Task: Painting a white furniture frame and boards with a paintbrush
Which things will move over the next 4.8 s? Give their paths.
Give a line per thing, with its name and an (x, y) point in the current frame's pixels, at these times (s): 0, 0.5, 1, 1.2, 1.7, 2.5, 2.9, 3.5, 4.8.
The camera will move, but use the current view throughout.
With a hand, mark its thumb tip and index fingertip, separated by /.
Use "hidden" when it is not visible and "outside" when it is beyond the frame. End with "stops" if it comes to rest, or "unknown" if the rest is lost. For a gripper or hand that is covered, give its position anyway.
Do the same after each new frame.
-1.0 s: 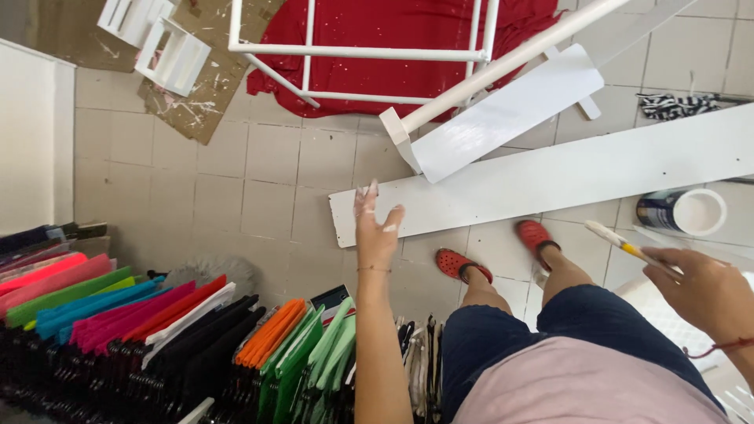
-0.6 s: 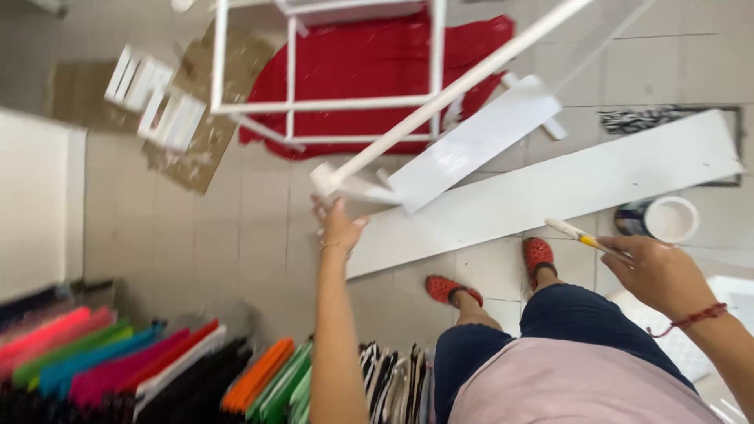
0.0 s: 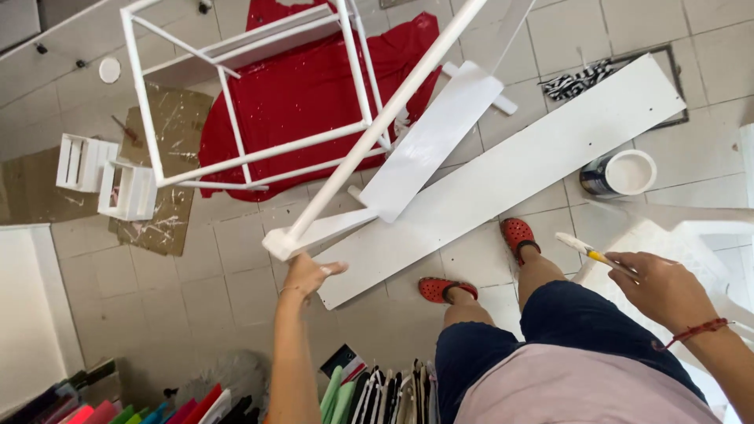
paintbrush with yellow handle: (594, 254) (615, 258) (679, 270) (709, 177) outside outside outside outside outside
white wooden clothes rack with rail and bottom shelf: (431, 139) (467, 108) (487, 88) (490, 88) (508, 77) (507, 74) (503, 77) (506, 73) (484, 90)
left hand: (348, 264)/(306, 247) (431, 203)/(403, 182) (466, 149)/(417, 139) (451, 162)/(421, 159) (458, 154)/(416, 158) (506, 121)/(424, 147) (512, 120)/(435, 135) (510, 131)/(433, 156) (465, 159)/(379, 162)
right hand: (614, 274)/(609, 260) (636, 280)/(629, 266) (697, 290)/(693, 278) (727, 194)/(722, 184) outside outside outside outside outside/(750, 70)

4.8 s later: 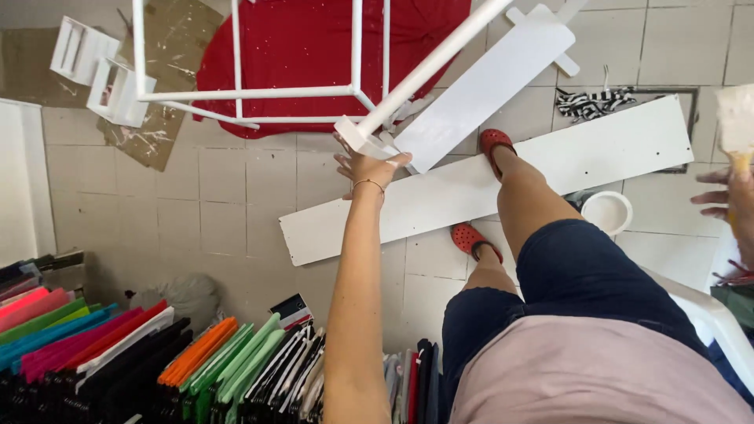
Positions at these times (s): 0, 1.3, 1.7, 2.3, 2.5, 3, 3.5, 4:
paintbrush with yellow handle: (740, 153) hidden hidden (617, 184) (602, 172) (566, 170) (547, 170) (622, 156)
white wooden clothes rack with rail and bottom shelf: (483, 90) (472, 94) (450, 89) (446, 109) (440, 112) (434, 104) (430, 98) (450, 89)
left hand: (411, 158)/(332, 136) (416, 141)/(341, 112) (417, 147)/(351, 125) (418, 161)/(348, 132) (416, 165)/(346, 136) (411, 161)/(342, 132) (406, 150)/(339, 121) (410, 144)/(356, 119)

